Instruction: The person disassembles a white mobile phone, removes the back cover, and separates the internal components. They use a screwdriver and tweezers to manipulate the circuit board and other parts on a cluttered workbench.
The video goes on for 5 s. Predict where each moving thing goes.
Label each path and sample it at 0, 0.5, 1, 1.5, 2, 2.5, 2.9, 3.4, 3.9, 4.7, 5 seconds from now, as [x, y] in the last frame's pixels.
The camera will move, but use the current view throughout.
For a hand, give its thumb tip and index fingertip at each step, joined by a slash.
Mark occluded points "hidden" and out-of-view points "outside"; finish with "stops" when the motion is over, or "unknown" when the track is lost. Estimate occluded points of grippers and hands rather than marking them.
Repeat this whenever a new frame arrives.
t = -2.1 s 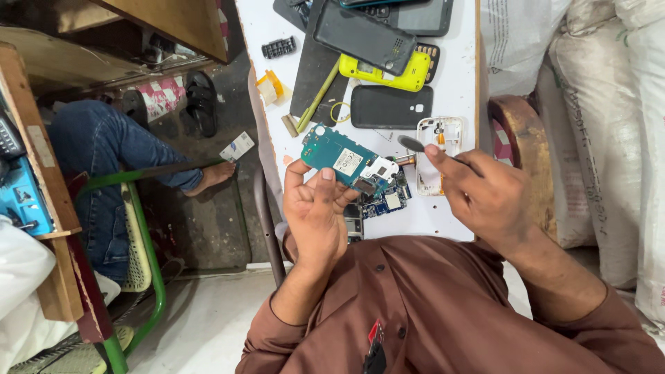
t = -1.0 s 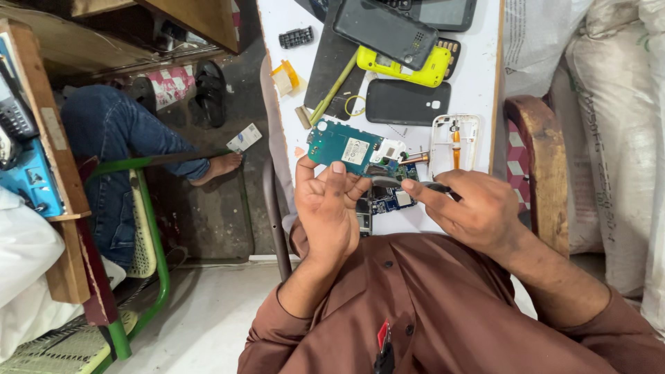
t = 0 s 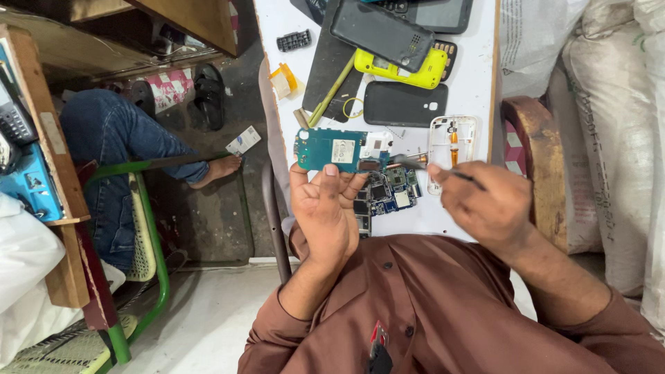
teal phone circuit board: [344, 151] [371, 163] [369, 169] [373, 167] [423, 176] [470, 140] [494, 142] [494, 149] [493, 145] [508, 122] [512, 126]
black and white toothbrush: [449, 172] [434, 186] [454, 173] [467, 162] [479, 182] [514, 144] [539, 145] [540, 150] [538, 147] [549, 128] [549, 138]
left hand: [329, 166]/[318, 153] [357, 179]/[341, 167] [360, 190]/[342, 179] [358, 184]/[344, 171] [396, 191]/[388, 172] outside outside outside/[415, 370] [402, 340]/[435, 322] outside/[370, 367] [351, 372]/[368, 370]
right hand: [433, 182]/[440, 183] [432, 193]/[414, 177] [446, 179]/[430, 161] [463, 163]/[454, 138] [448, 198]/[451, 193] [492, 164]/[483, 171] [514, 166]/[505, 171] [513, 169]/[492, 166] [510, 162]/[494, 165] [518, 139]/[502, 148] [505, 143]/[503, 145]

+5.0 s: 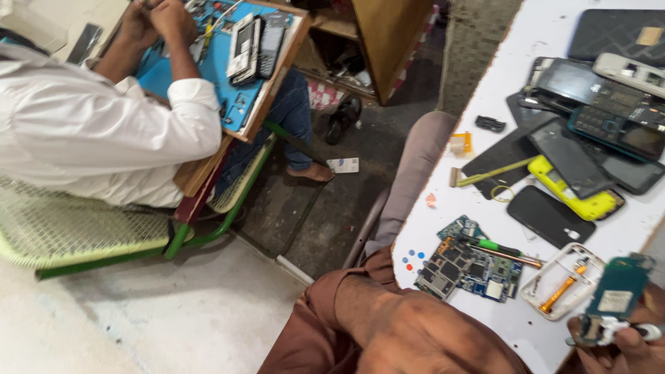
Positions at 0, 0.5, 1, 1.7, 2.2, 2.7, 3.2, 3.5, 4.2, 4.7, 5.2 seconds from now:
teal phone circuit board: [614, 300] [619, 315] [551, 274] [528, 271] [513, 274] [510, 278] [505, 279] [495, 269] [523, 284] [537, 272] [511, 271]
black and white toothbrush: [646, 332] [620, 325] [594, 317] [577, 298] [571, 296] [567, 302] [580, 305] [609, 302] [569, 309] [581, 319] [544, 309]
left hand: [477, 373]/outside outside/[493, 368] [529, 289]/[540, 246] [529, 271]/[542, 247] [514, 273]/[522, 262] [517, 268]/[513, 264] [510, 268]/[510, 262] [497, 255]/[498, 253] [526, 289]/[540, 285] [536, 287]/[540, 238] [489, 251]/[514, 256]
right hand: [602, 309]/[591, 310] [604, 331]/[592, 327] [553, 305]/[554, 304] [561, 297]/[586, 272] [558, 301]/[567, 273] [559, 309]/[562, 278] [565, 307]/[567, 277] [590, 305]/[596, 276] [549, 320]/[544, 280] [541, 309]/[566, 277] [515, 308]/[562, 270]

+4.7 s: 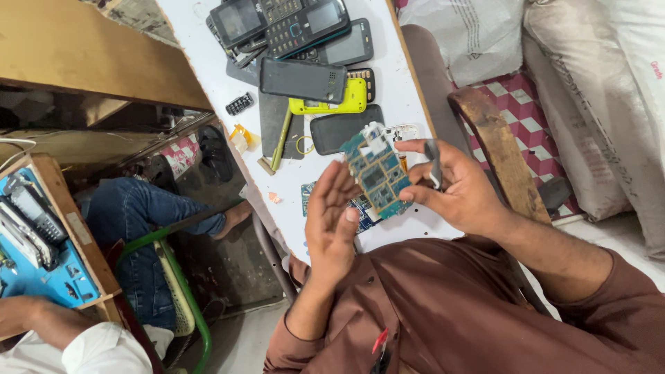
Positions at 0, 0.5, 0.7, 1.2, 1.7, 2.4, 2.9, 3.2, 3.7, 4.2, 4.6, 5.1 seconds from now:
teal phone circuit board: [378, 171] [379, 177] [356, 188] [355, 190] [340, 200] [361, 193] [336, 187] [327, 190] [319, 194] [346, 194] [353, 190] [359, 192]
black and white toothbrush: [435, 171] [419, 183] [431, 164] [404, 178] [405, 204] [406, 199] [398, 210] [398, 211] [398, 213] [408, 199] [398, 209] [407, 200]
left hand: [360, 208]/[338, 161] [348, 183]/[378, 157] [319, 191]/[356, 155] [318, 195]/[358, 154] [296, 200]/[342, 151] [306, 202]/[354, 150] [275, 192]/[309, 149] [268, 199]/[307, 144] [255, 202]/[302, 161] [283, 202]/[335, 161] [292, 197]/[345, 157] [314, 195]/[362, 146]
right hand: [405, 196]/[400, 150] [406, 200]/[400, 142] [419, 185]/[419, 142] [420, 182]/[399, 182] [422, 206]/[378, 200] [413, 205]/[367, 194] [410, 213]/[364, 209] [410, 215]/[366, 214] [409, 214]/[366, 216] [406, 210]/[369, 202] [407, 211]/[365, 211] [413, 208]/[370, 196]

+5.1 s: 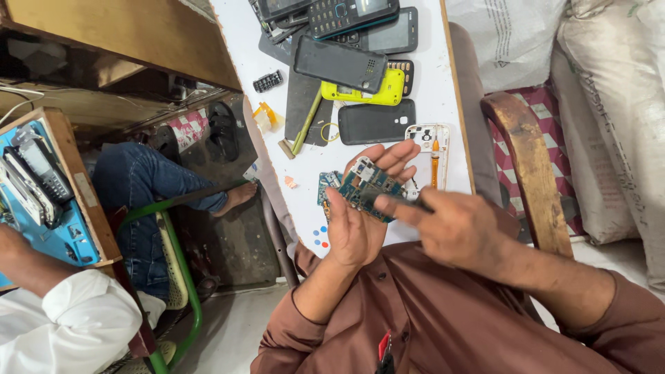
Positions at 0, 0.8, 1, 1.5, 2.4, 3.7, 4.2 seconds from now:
teal phone circuit board: [371, 191] [386, 195] [385, 193] [389, 207] [384, 209] [380, 207] [369, 204]
black and white toothbrush: [418, 206] [429, 187] [421, 200] [422, 202] [415, 204] [410, 209] [428, 196]
left hand: [325, 189]/[380, 145] [338, 188]/[392, 141] [342, 189]/[394, 141] [348, 210]/[396, 137] [352, 201]/[392, 162] [332, 176]/[387, 155] [319, 182]/[386, 148]
right hand: [423, 215]/[381, 197] [425, 205]/[386, 189] [423, 211]/[380, 196] [432, 212]/[395, 191] [422, 209]/[386, 193] [410, 209]/[377, 206] [434, 203]/[389, 193]

